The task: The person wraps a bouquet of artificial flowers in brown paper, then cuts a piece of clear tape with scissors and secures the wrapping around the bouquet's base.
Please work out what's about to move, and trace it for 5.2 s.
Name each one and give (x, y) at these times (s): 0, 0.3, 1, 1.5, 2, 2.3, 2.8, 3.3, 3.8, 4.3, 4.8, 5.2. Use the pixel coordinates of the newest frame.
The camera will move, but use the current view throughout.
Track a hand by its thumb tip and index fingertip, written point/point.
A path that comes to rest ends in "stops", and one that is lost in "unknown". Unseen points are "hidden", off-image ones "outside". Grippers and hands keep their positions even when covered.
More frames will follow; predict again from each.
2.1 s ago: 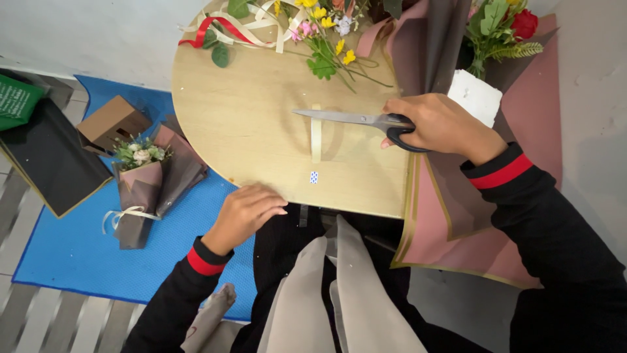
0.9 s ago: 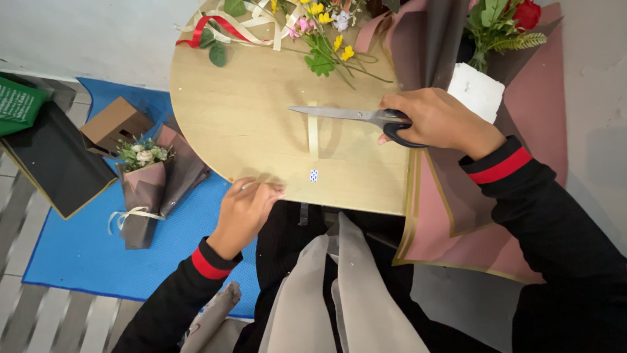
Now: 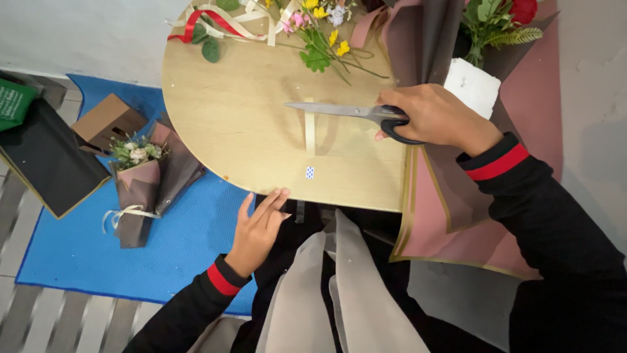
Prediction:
black-handled scissors: (365, 112) (367, 112) (369, 111) (366, 113) (368, 114) (368, 113) (368, 114) (368, 113) (367, 112) (370, 116) (372, 122) (339, 94)
left hand: (292, 212)/(282, 219) (285, 214)/(278, 221) (286, 220)/(282, 225) (296, 217)/(285, 186) (282, 223)/(283, 213) (285, 225)/(290, 215) (282, 224)/(283, 225) (283, 224)/(284, 223) (287, 225)/(288, 221) (312, 164)/(296, 148) (320, 129)/(307, 97) (317, 142)/(318, 108)
right hand: (397, 126)/(377, 101) (395, 127)/(375, 102) (395, 129)/(381, 104) (395, 127)/(378, 105) (395, 129)/(381, 106) (396, 129)/(378, 106) (395, 128)/(380, 105) (396, 129)/(381, 106) (395, 129)/(380, 106) (397, 138)/(385, 114) (379, 151)/(384, 120) (341, 133)/(351, 101)

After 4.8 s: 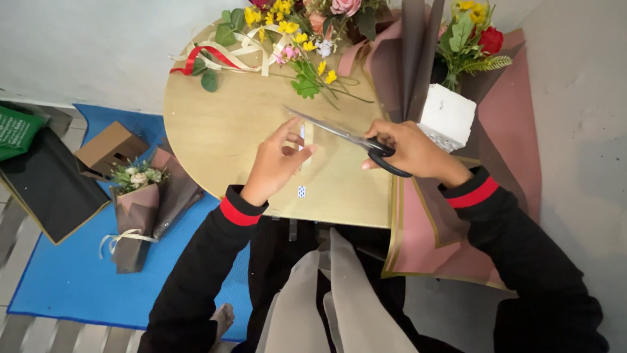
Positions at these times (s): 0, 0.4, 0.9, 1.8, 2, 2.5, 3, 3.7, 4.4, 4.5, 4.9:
black-handled scissors: (357, 140) (326, 116) (294, 117) (310, 106) (314, 100) (345, 111) (391, 145) (366, 136) (361, 139) stops
roll of clear tape: (307, 140) (304, 145) (302, 153) (306, 142) (309, 136) (317, 137) (312, 132) (306, 145) stops
left hand: (309, 148)/(296, 119) (306, 160)/(307, 129) (303, 165)/(304, 143) (292, 132)/(289, 131) (291, 109)/(289, 106) (307, 110)/(307, 102) (301, 99)/(300, 91) (311, 116)/(311, 111) (309, 110)/(311, 107) (308, 109)/(312, 106) (308, 117)/(311, 114)
right hand: (364, 167)/(368, 139) (328, 151)/(337, 122) (306, 140)/(308, 113) (307, 127)/(312, 102) (312, 126)/(320, 102) (344, 134)/(347, 109) (412, 171)/(409, 144) (378, 167)/(381, 129) (381, 165)/(377, 138) (381, 165)/(378, 140) (375, 168)/(378, 143)

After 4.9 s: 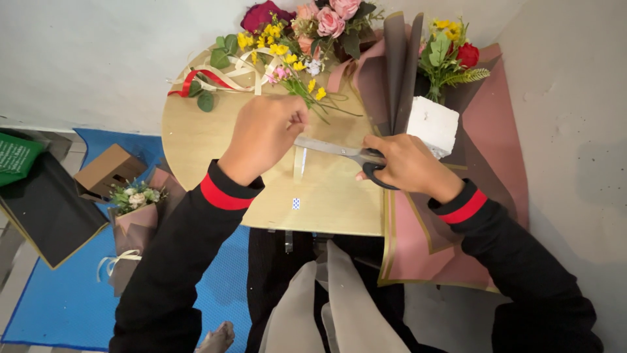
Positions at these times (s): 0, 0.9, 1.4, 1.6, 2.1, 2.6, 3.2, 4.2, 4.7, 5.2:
piece of clear tape: (303, 133) (303, 232) (302, 225) (301, 220) (311, 234) (315, 246) (313, 236) (309, 236) (313, 237) (314, 240)
left hand: (299, 130)/(302, 127) (303, 229)/(305, 220) (306, 225)/(310, 206) (307, 223)/(304, 198) (306, 240)/(311, 226) (311, 248)/(319, 229) (312, 235)/(315, 225) (307, 224)/(306, 201) (323, 258)/(306, 232) (323, 266)/(312, 240)
right hand: (365, 176)/(367, 153) (358, 177)/(370, 156) (353, 176)/(367, 156) (351, 177)/(365, 155) (354, 177)/(365, 154) (355, 176)/(362, 154) (354, 177)/(362, 153) (357, 176)/(361, 154) (353, 177)/(364, 152) (352, 180)/(368, 158)

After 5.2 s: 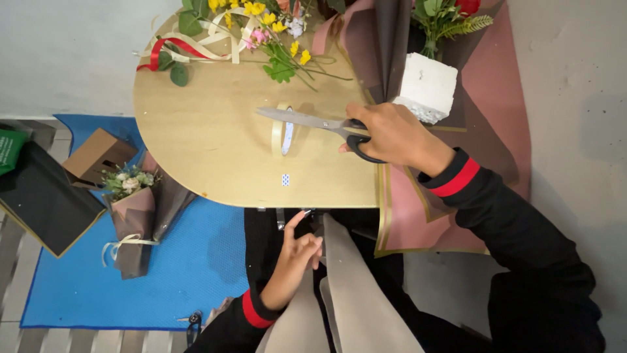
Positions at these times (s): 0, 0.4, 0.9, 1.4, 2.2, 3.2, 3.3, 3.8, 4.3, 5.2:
black-handled scissors: (334, 126) (334, 125) (336, 124) (334, 124) (330, 125) (337, 131) (341, 132) (305, 87) (280, 79) (269, 70)
left hand: (318, 239)/(305, 213) (320, 240)/(313, 220) (309, 234)/(312, 228) (299, 231)/(311, 218) (293, 208)/(316, 216) (295, 144)/(277, 120) (297, 139)/(272, 110) (291, 142)/(280, 102) (287, 133)/(282, 109) (269, 95)/(269, 95)
right hand: (342, 149)/(358, 123) (341, 149)/(358, 124) (344, 148)/(360, 123) (346, 148)/(354, 123) (342, 149)/(350, 123) (348, 162)/(353, 129) (351, 161)/(354, 131) (305, 124)/(312, 86) (281, 108)/(289, 78) (281, 99)/(283, 75)

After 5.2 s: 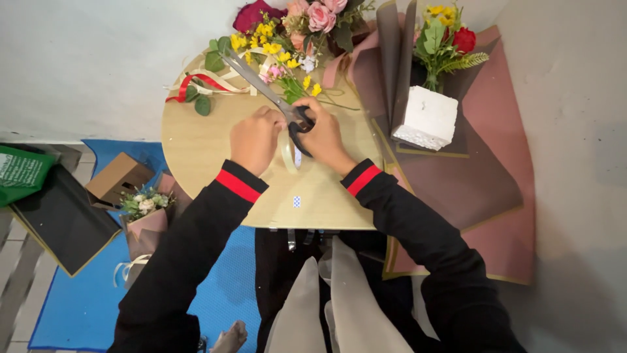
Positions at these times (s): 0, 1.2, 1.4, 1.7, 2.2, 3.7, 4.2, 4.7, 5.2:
black-handled scissors: (281, 104) (323, 116) (333, 120) (374, 116) (352, 132) (359, 85) (360, 84) (378, 72) (396, 113)
roll of clear tape: (292, 152) (313, 135) (311, 132) (307, 134) (305, 146) (320, 131) (322, 111) (329, 81) (333, 151)
piece of clear tape: hidden hidden hidden hidden (305, 112) (315, 100) (302, 102) (301, 76) (287, 93)
left hand: (280, 126)/(280, 126) (305, 103)/(300, 96) (299, 95)/(297, 89) (294, 85)/(287, 87) (306, 90)/(302, 96) (322, 106)/(297, 91) (314, 109)/(281, 89) (315, 87)/(270, 59) (302, 115)/(261, 61)
right hand: (292, 129)/(294, 108) (326, 131)/(331, 113) (333, 140)/(340, 122) (371, 146)/(384, 121) (357, 158)/(371, 128) (325, 117)/(332, 88) (327, 125)/(334, 86) (338, 96)/(350, 77) (410, 156)/(392, 128)

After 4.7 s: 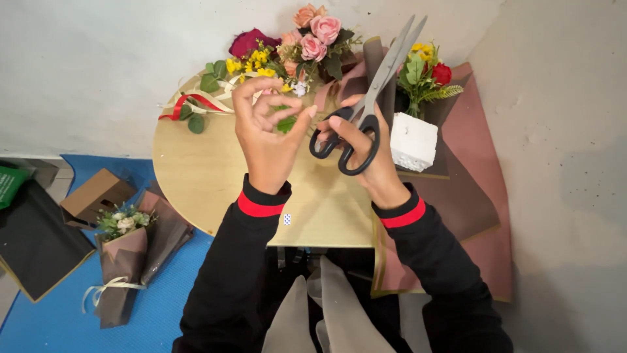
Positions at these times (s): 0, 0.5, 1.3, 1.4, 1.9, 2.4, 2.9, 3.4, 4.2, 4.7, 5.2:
black-handled scissors: (370, 97) (386, 134) (393, 145) (394, 116) (372, 85) (406, 95) (402, 115) (418, 102) (405, 96) (412, 99) (410, 187)
roll of clear tape: (328, 103) (332, 165) stops
piece of clear tape: (302, 98) (289, 112) (276, 103) (271, 100) (322, 127) (319, 131) (332, 147) (338, 152) (338, 164) (338, 155) (305, 163)
left hand: (314, 108)/(274, 82) (302, 133)/(268, 83) (289, 131)/(259, 77) (286, 127)/(256, 73) (321, 145)/(324, 113) (304, 138)/(293, 111) (335, 166)/(323, 125) (338, 170)/(326, 140) (340, 201)/(330, 154) (335, 199)/(287, 108) (307, 190)/(239, 86)
right hand: (333, 117)/(345, 101) (400, 173)/(382, 147) (408, 179)/(391, 155) (402, 159)/(388, 136) (322, 118)/(348, 89) (333, 129)/(367, 101) (335, 135)/(370, 108) (341, 129)/(378, 100) (337, 140)/(366, 110) (342, 134)/(375, 105) (448, 231)/(394, 201)

